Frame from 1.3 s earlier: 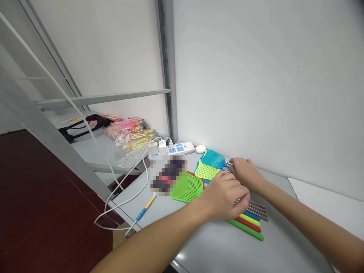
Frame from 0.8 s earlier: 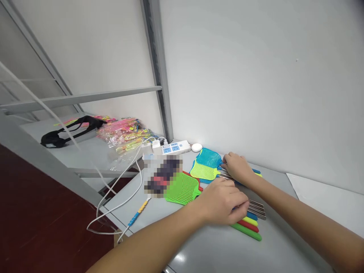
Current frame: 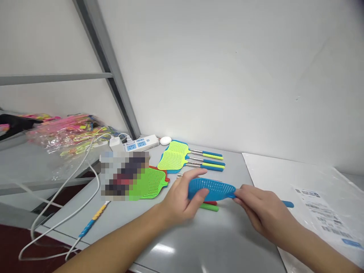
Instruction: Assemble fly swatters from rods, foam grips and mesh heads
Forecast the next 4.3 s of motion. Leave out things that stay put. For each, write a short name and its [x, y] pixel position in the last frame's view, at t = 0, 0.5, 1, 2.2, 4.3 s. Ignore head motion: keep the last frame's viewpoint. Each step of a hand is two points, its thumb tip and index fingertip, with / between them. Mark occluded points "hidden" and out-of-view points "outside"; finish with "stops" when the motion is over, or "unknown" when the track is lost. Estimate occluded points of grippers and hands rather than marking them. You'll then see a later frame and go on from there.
blue mesh swatter head: [210, 190] [213, 191] [205, 184] [144, 190] [150, 182]
blue foam grip: [287, 204] [290, 186] [289, 191] hidden [226, 176]
metal rod: hidden [241, 188] [250, 189] hidden [250, 179]
left hand: [203, 189]/[202, 167] [208, 176]/[207, 165] [201, 170]/[201, 155] [146, 212]/[150, 198] [229, 181]/[217, 181]
right hand: [240, 198]/[234, 199] [244, 190]/[240, 190] [253, 188]/[247, 182] [165, 192]/[155, 190] [260, 182]/[257, 186]

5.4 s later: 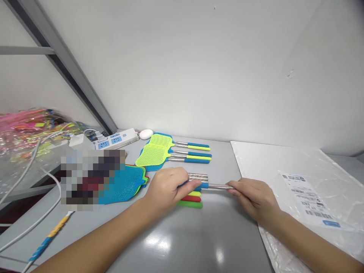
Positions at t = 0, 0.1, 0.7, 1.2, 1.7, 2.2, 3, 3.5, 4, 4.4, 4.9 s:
blue foam grip: [198, 184] [197, 184] [209, 185] [210, 185] [217, 189] [216, 188] [210, 210] [189, 213] [199, 222] [189, 213] [196, 219]
metal rod: [220, 186] [221, 185] [226, 186] [231, 187] [237, 187] [234, 194] [228, 207] [229, 177] [224, 171] stops
left hand: [198, 182]/[185, 189] [201, 186]/[188, 188] [202, 189]/[201, 181] [199, 186]/[192, 184] [204, 189]/[194, 202] [208, 191]/[203, 190] [192, 218]/[175, 239] [189, 219]/[196, 215] [191, 227]/[190, 230] [177, 214]/[178, 218] [194, 219]/[194, 209]
right hand: [234, 189]/[226, 189] [235, 186]/[228, 186] [229, 187]/[223, 190] [227, 188]/[233, 197] [234, 184]/[241, 191] [233, 190]/[222, 189] [255, 198]/[260, 209] [241, 179]/[242, 180] [235, 177]/[233, 178] stops

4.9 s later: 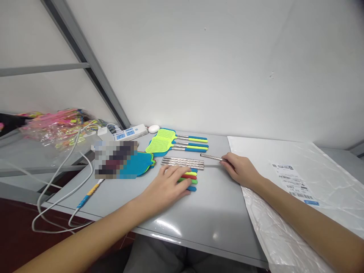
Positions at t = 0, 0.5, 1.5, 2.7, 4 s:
metal rod: [214, 158] [214, 158] [214, 161] [208, 160] [185, 152]
left hand: [189, 189]/[189, 182] [200, 193]/[198, 186] [196, 190]/[201, 168] [184, 156]/[184, 161] [208, 213]/[194, 204]
right hand: [223, 162]/[222, 163] [222, 162]/[222, 163] [222, 164]/[222, 165] [225, 163]/[223, 163] [181, 158]/[183, 159]

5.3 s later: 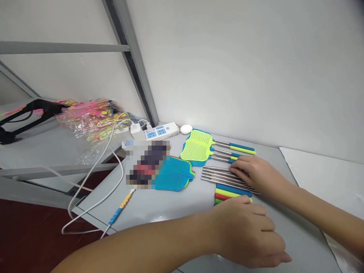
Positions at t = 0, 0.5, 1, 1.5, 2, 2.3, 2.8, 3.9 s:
neon yellow mesh swatter head: [196, 151] [196, 151] [196, 151] [197, 142] [267, 182] [269, 220] [262, 194] [265, 186]
neon yellow foam grip: [237, 155] [237, 155] hidden hidden hidden [357, 209] outside outside
metal rod: [222, 152] [222, 152] [222, 152] [218, 148] [240, 162] [256, 174] [296, 201] [295, 196]
left hand: [293, 262]/[264, 246] [291, 262]/[262, 245] [285, 251]/[260, 237] [282, 241]/[258, 228] [255, 189]/[250, 167] [255, 195]/[260, 185] [266, 202]/[270, 220] [248, 196]/[274, 173]
right hand: [234, 168]/[233, 173] [233, 169]/[234, 175] [226, 151]/[226, 154] [222, 150]/[224, 152] [307, 196]/[295, 187] [306, 213]/[296, 205] [307, 204]/[303, 199] [309, 203]/[307, 194]

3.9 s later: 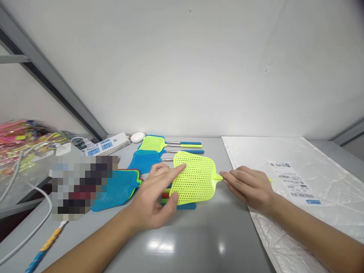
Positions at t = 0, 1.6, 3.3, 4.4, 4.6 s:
neon yellow mesh swatter head: [194, 178] [167, 182] [117, 190] stops
neon yellow foam grip: [271, 180] hidden [209, 200] [197, 185] [206, 191]
metal rod: [224, 178] [210, 182] [227, 175] [209, 182] [211, 192]
left hand: [175, 192]/[186, 167] [138, 171]/[145, 185] [212, 212]/[214, 204] [195, 191]/[193, 182] [198, 196]/[194, 194]
right hand: [229, 181]/[222, 175] [209, 191]/[196, 181] unknown

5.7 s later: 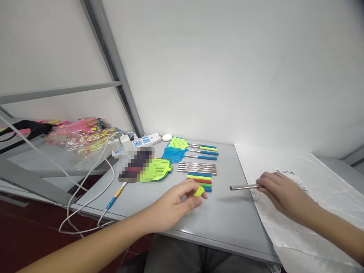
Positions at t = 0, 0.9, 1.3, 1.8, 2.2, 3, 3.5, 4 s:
neon yellow foam grip: [199, 192] [205, 192] [206, 192] hidden hidden hidden [211, 201] [211, 201]
metal rod: [246, 187] [238, 162] [234, 163] [244, 161] [245, 154] [202, 167] [202, 169] [206, 168]
left hand: [198, 198]/[199, 205] [200, 192]/[199, 193] [201, 192]/[201, 191] [222, 207]/[223, 209] [216, 203]/[219, 194] [219, 206]/[216, 193] [219, 208]/[216, 193] [219, 210]/[220, 185]
right hand: [267, 188]/[267, 188] [245, 167]/[243, 170] [242, 168]/[241, 170] [247, 167]/[248, 163] [230, 145]/[235, 148] [191, 159]/[190, 164] [192, 160]/[191, 164] [216, 170]/[211, 162]

